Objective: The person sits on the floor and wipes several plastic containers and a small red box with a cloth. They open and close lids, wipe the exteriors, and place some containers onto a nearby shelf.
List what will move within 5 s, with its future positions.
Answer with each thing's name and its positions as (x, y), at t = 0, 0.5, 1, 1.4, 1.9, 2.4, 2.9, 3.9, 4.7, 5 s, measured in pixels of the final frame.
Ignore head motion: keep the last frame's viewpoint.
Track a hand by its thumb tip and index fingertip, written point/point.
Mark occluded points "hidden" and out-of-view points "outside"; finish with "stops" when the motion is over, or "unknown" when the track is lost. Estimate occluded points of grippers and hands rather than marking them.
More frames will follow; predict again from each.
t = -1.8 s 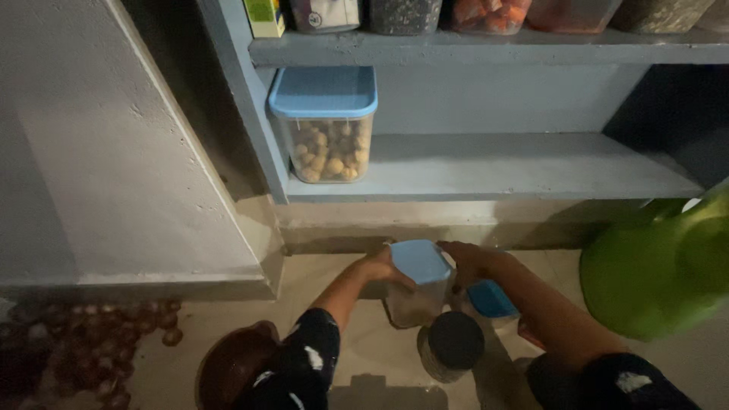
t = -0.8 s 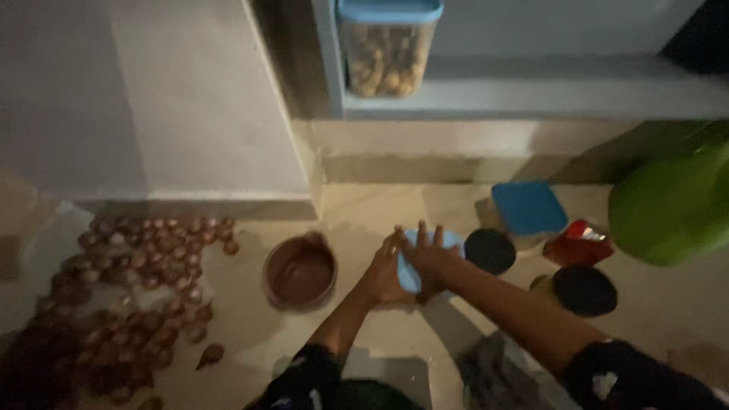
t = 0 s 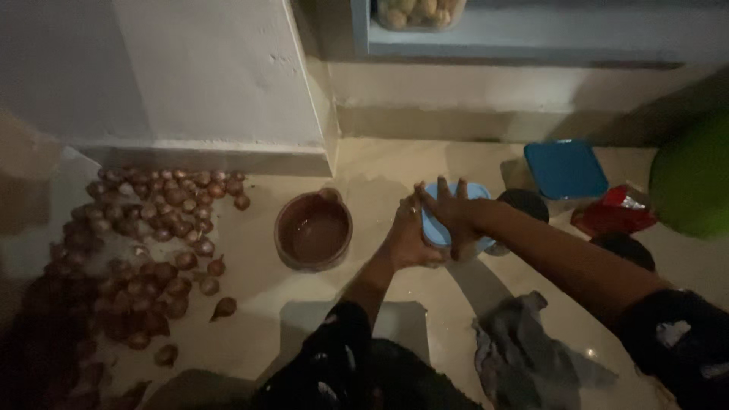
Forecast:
clear plastic container of yellow-brown powder: (447, 235) (449, 237) (448, 222) (454, 214) (435, 181) (482, 165) (452, 176) (437, 239) (432, 233) (442, 238)
light blue plastic lid: (456, 215) (458, 221) (460, 202) (466, 194) (551, 125) (608, 178) (611, 174) (444, 224) (439, 216) (448, 217)
grey wiping cloth: (530, 359) (530, 359) (530, 359) (530, 359) (530, 359) (530, 359) (530, 359) (530, 359) (530, 359) (553, 384)
left hand: (447, 260)/(421, 184) (450, 268)/(421, 186) (456, 238)/(425, 189) (459, 240)/(436, 191) (450, 225)/(405, 145) (496, 221)/(433, 120) (466, 222)/(407, 138) (443, 263)/(412, 201) (447, 263)/(398, 189) (453, 257)/(417, 198)
right hand: (460, 264)/(418, 185) (450, 264)/(437, 210) (436, 247)/(434, 223) (440, 230)/(431, 221) (609, 132)/(601, 124) (671, 207)/(652, 210) (659, 202)/(647, 204) (422, 267)/(418, 236) (437, 225)/(452, 195) (503, 360)/(490, 326)

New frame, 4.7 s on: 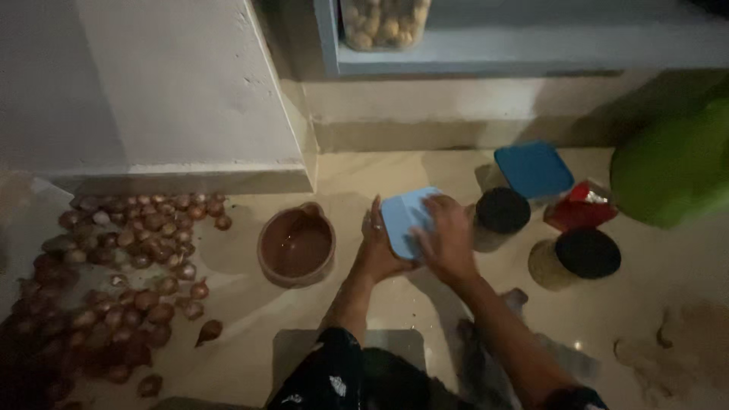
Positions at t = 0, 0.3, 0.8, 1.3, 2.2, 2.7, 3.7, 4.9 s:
clear plastic container of yellow-brown powder: (410, 239) (419, 242) (482, 191) (504, 202) (440, 174) (449, 152) (456, 142) (387, 241)
light blue plastic lid: (415, 222) (422, 219) (482, 141) (519, 165) (468, 122) (446, 106) (426, 50) (359, 197)
grey wiping cloth: (513, 355) (524, 368) (463, 208) (542, 108) (407, 155) (498, 131) (536, 70) (454, 276)
left hand: (426, 267)/(376, 198) (430, 261)/(393, 205) (473, 193)/(424, 129) (526, 233)/(471, 105) (465, 194)/(423, 112) (483, 156)/(389, 85) (470, 162)/(373, 65) (411, 269)/(352, 218)
right hand: (413, 231)/(426, 201) (484, 358)/(471, 326) (480, 173)/(481, 149) (563, 62)/(567, 58) (399, 131)/(381, 96) (501, 73)/(508, 58) (521, 123)/(508, 112) (401, 195)/(403, 177)

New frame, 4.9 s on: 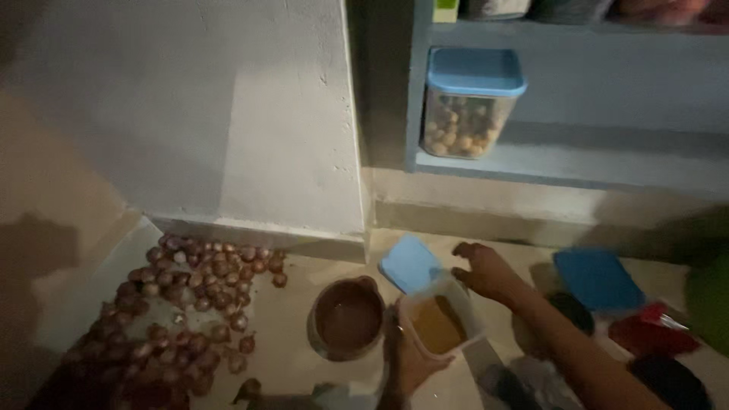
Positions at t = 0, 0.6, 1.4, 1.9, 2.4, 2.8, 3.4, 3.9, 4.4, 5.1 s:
clear plastic container of yellow-brown powder: (440, 320) (427, 306) (443, 321) (438, 321) (443, 313) (453, 313) (462, 301) (454, 312) (457, 347) (490, 314)
light blue plastic lid: (411, 265) (406, 256) (451, 302) (445, 300) (448, 294) (462, 295) (467, 289) (456, 299) (457, 337) (503, 357)
left hand: (462, 354)/(406, 290) (468, 339)/(412, 284) (470, 346)/(410, 289) (453, 348)/(418, 293) (412, 288)/(415, 287) (423, 281)/(427, 280) (437, 270)/(436, 264) (442, 256)/(428, 271) (443, 276)/(437, 288) (491, 341)/(469, 249)
right hand: (455, 270)/(457, 252) (404, 286)/(415, 232) (441, 337)/(472, 272) (436, 340)/(464, 271) (434, 337)/(466, 273) (447, 253)/(470, 223) (449, 240)/(468, 256) (471, 266)/(479, 271) (466, 274)/(474, 296) (509, 286)/(504, 283)

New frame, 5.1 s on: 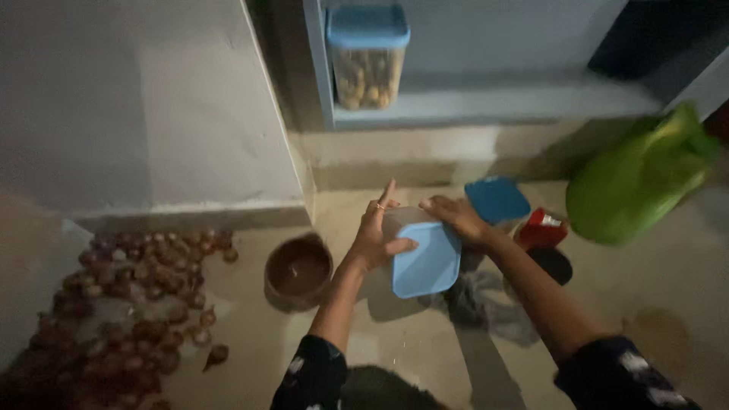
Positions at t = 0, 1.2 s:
clear plastic container of yellow-brown powder: (415, 231) (444, 225)
light blue plastic lid: (426, 260) (451, 187)
left hand: (415, 248)/(389, 180) (425, 183)/(412, 191)
right hand: (426, 206)/(425, 207) (501, 165)/(458, 190)

